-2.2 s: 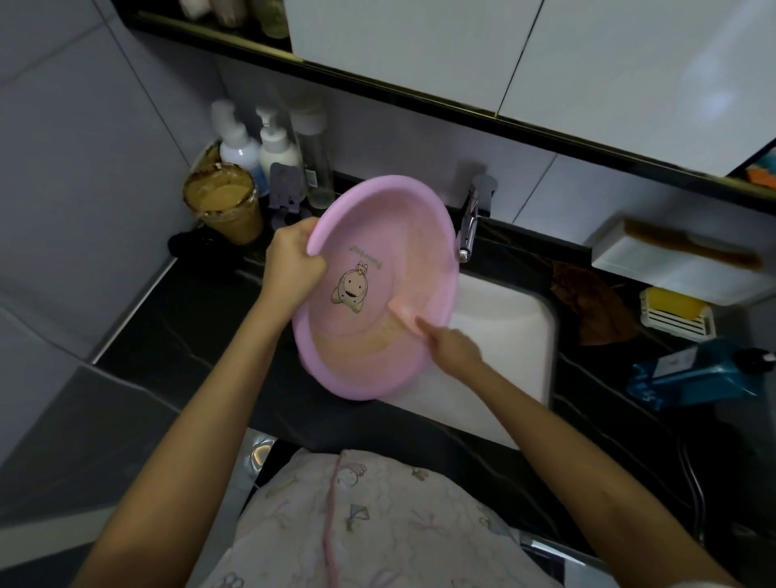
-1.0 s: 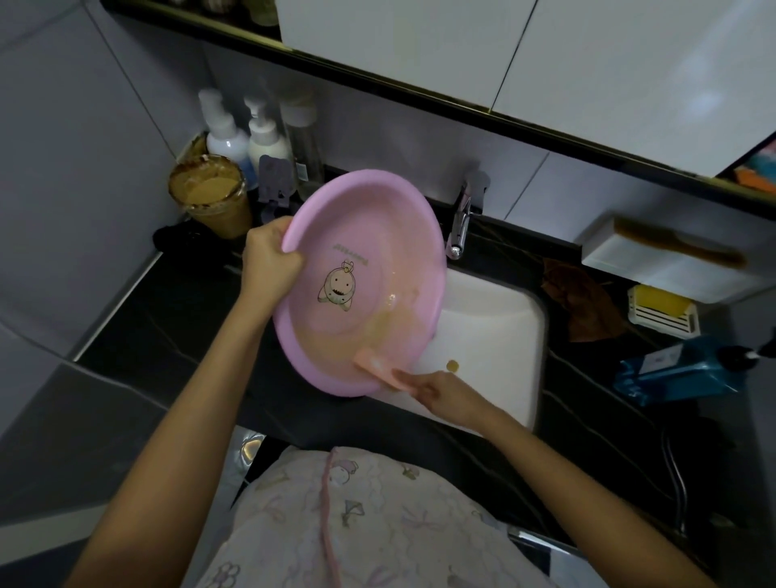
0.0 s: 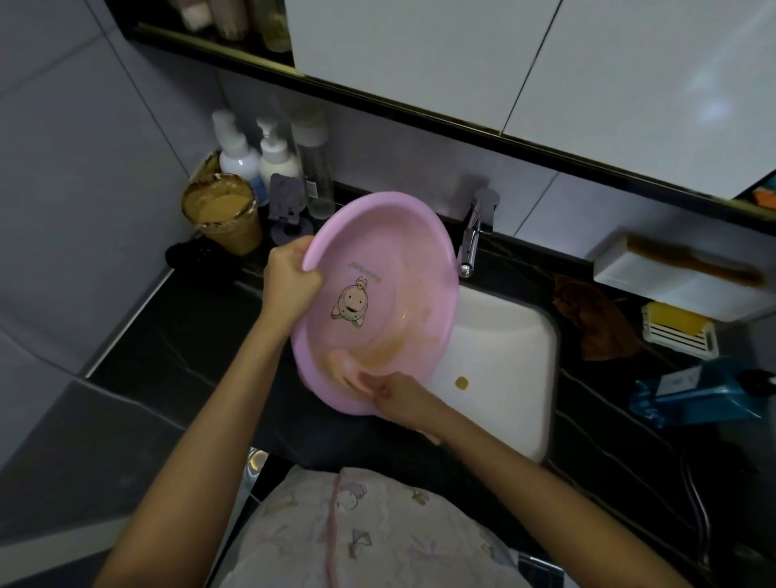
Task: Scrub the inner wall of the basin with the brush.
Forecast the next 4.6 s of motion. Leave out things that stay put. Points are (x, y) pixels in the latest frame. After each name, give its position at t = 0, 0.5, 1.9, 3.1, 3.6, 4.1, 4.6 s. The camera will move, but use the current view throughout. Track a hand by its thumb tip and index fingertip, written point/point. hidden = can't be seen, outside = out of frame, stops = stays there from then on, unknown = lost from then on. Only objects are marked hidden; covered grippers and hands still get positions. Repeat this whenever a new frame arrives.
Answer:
pink plastic basin: (376, 302) (368, 323) (365, 365) (363, 310) (363, 318) (349, 312) (393, 301)
peach-pink scrub brush: (378, 393) (448, 361) (433, 227) (492, 283) (480, 254) (462, 312) (357, 253)
left hand: (316, 274)/(331, 254) (296, 301)/(309, 266) (267, 269)/(297, 275) (267, 226)/(301, 216) (276, 228)/(306, 209) (256, 237)/(285, 209) (300, 212)/(307, 208)
right hand: (370, 388)/(357, 367) (453, 365)/(438, 340) (435, 218)/(401, 226) (485, 276)/(489, 276) (490, 253)/(466, 239) (469, 314)/(477, 305) (354, 231)/(333, 221)

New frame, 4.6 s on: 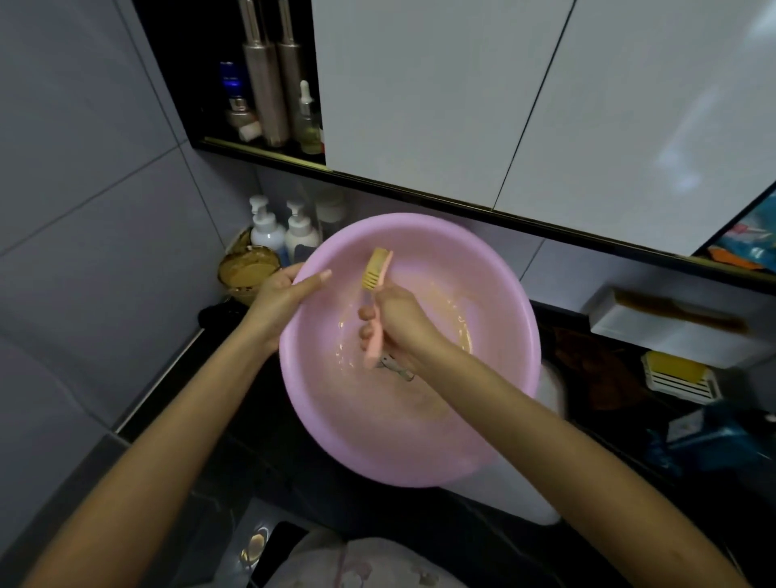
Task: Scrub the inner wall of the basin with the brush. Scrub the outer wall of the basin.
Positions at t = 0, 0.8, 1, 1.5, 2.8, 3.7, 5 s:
pink plastic basin: (410, 349) (401, 341) (375, 354) (362, 366) (580, 447) (518, 411) (468, 373)
peach-pink scrub brush: (377, 308) (329, 375) (370, 458) (502, 384) outside (607, 373) (537, 396)
left hand: (331, 275)/(336, 272) (318, 289)/(319, 282) (304, 302)/(304, 282) (269, 311)/(272, 303) (469, 351)/(475, 366) (485, 364)/(489, 370) (435, 328)/(422, 347)
right hand: (375, 290)/(357, 282) (321, 361)/(302, 352) (342, 444)/(345, 460) (486, 379)/(492, 384) (750, 437)/(730, 413) (590, 352)/(583, 336) (533, 396)/(530, 362)

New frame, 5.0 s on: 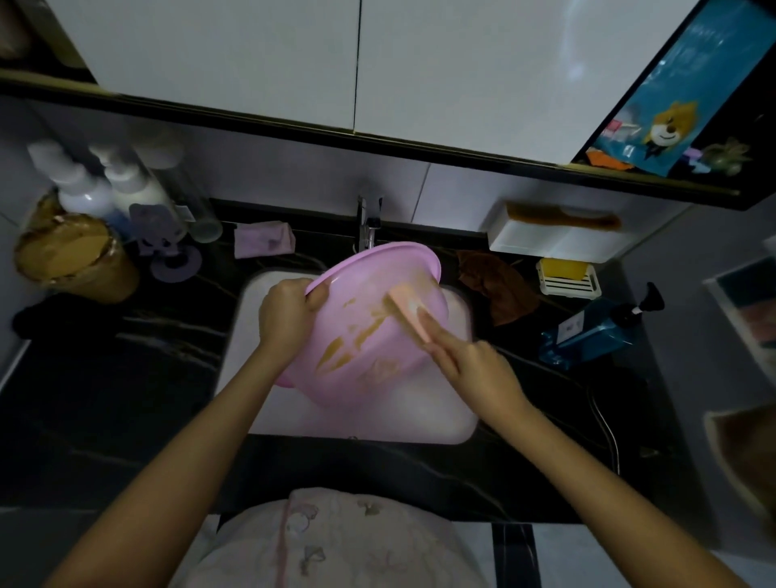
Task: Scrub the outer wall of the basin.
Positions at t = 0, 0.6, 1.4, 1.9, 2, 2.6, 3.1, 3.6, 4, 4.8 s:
peach-pink scrub brush: (434, 339) (412, 335) (437, 314) (409, 359) (432, 319) (446, 361) (390, 348) (439, 330) (418, 350) (423, 362)
left hand: (320, 285)/(309, 310) (322, 284)/(307, 309) (336, 285)/(328, 307) (332, 281)/(320, 305) (337, 278)/(326, 302) (327, 275)/(317, 298) (336, 276)/(320, 299) (335, 279)/(321, 302) (333, 274)/(320, 296) (328, 264)/(314, 288)
right hand: (429, 341)/(424, 304) (406, 340)/(401, 300) (428, 305)/(431, 270) (397, 366)/(408, 319) (422, 316)/(434, 281) (443, 338)/(450, 315) (381, 347)/(392, 306) (435, 325)/(452, 292) (409, 350)/(428, 318) (416, 357)/(434, 326)

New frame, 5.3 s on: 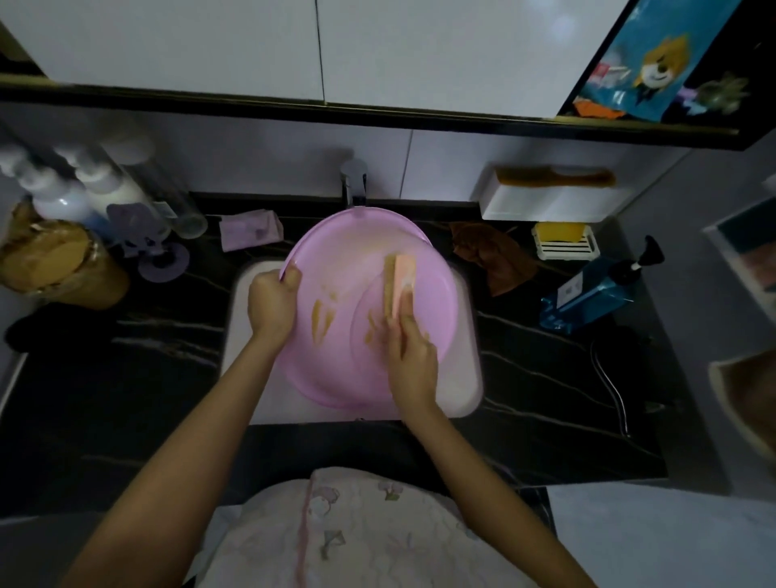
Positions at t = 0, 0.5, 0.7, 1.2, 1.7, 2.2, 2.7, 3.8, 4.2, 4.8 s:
pink plastic basin: (367, 307) (368, 308) (366, 309) (363, 308) (381, 321) (386, 318) (384, 321) (370, 320) (371, 311) (372, 306)
peach-pink scrub brush: (403, 320) (420, 357) (401, 348) (401, 369) (452, 302) (420, 310) (457, 296) (398, 314) (420, 304) (408, 324)
left hand: (293, 265)/(289, 295) (293, 268)/(290, 297) (294, 269)/(293, 296) (292, 269)/(293, 299) (338, 276)/(336, 298) (347, 270)/(349, 289) (346, 272)/(347, 288) (307, 291)/(311, 314) (317, 268)/(320, 283) (316, 258)/(315, 274)
right hand: (392, 321)/(409, 287) (411, 358)/(426, 320) (391, 337)/(396, 317) (393, 374)/(412, 332) (437, 295)/(434, 256) (408, 306)/(403, 264) (438, 266)/(437, 237) (393, 320)/(380, 274) (418, 301)/(407, 260) (398, 332)/(410, 286)

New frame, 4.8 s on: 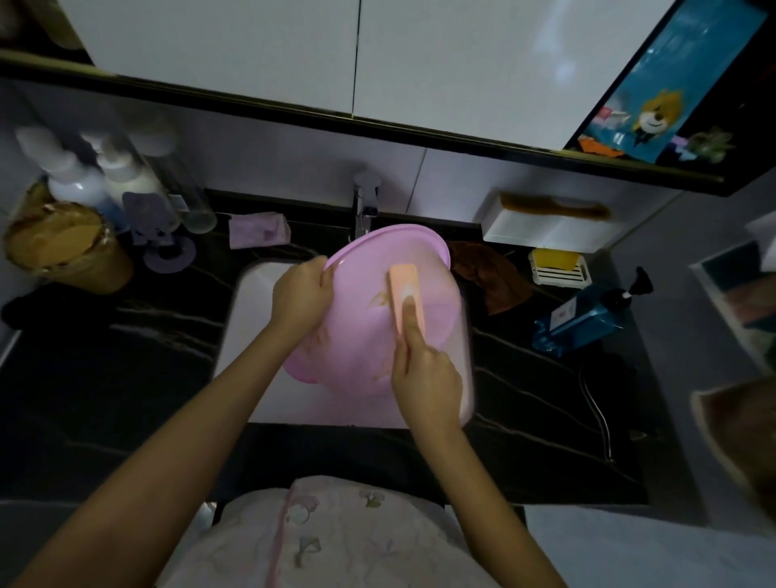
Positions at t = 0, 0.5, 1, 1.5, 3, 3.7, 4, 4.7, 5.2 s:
peach-pink scrub brush: (411, 330) (441, 313) (444, 334) (442, 333) (436, 302) (434, 329) (457, 318) (462, 325) (428, 306)
left hand: (326, 260)/(322, 276) (329, 267)/(323, 282) (329, 268)/(325, 283) (327, 273)/(326, 282) (341, 272)/(339, 284) (339, 267)/(334, 279) (336, 262)/(331, 280) (338, 267)/(331, 281) (328, 296)/(326, 264)
right hand: (401, 337)/(416, 294) (432, 302)/(446, 268) (436, 318)/(455, 285) (429, 333)/(442, 293) (423, 297)/(422, 254) (423, 326)/(447, 289) (450, 313)/(461, 294) (462, 299)/(466, 284) (420, 299)/(418, 257)

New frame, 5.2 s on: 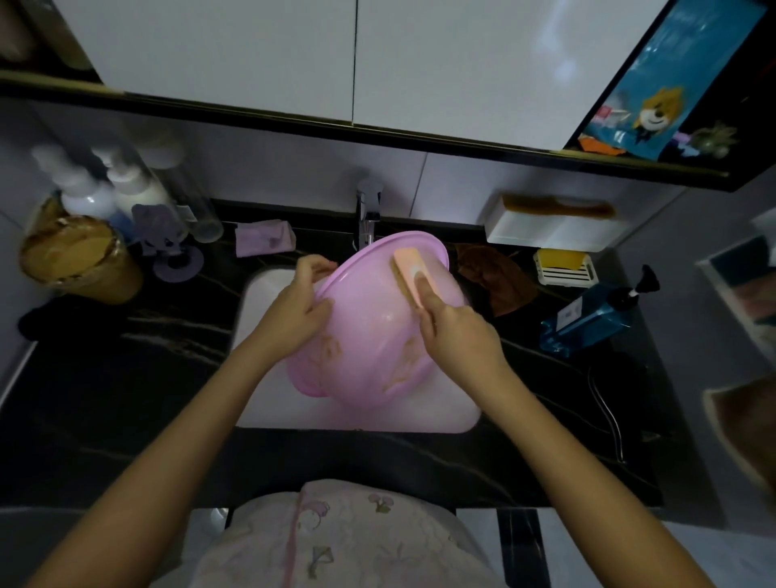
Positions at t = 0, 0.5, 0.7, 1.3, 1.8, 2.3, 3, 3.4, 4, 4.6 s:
pink plastic basin: (376, 321) (371, 322) (369, 331) (380, 327) (380, 328) (387, 340) (393, 332) (393, 326) (394, 326) (378, 325)
peach-pink scrub brush: (432, 308) (466, 315) (437, 328) (465, 320) (414, 330) (439, 299) (487, 317) (483, 324) (481, 327) (449, 351)
left hand: (333, 300)/(330, 269) (302, 320)/(297, 332) (332, 291)/(328, 306) (354, 279)/(350, 298) (355, 281)/(348, 303) (376, 295)/(366, 312) (366, 284)/(357, 305) (369, 272)/(362, 290) (374, 272)/(362, 292) (359, 271)/(347, 294)
right hand: (424, 301)/(421, 260) (448, 297)/(448, 268) (417, 311)/(421, 274) (451, 293)/(457, 268) (408, 337)/(407, 292) (428, 295)/(436, 257) (471, 293)/(477, 273) (465, 302)/(471, 271) (468, 313)/(471, 276) (446, 352)/(456, 312)

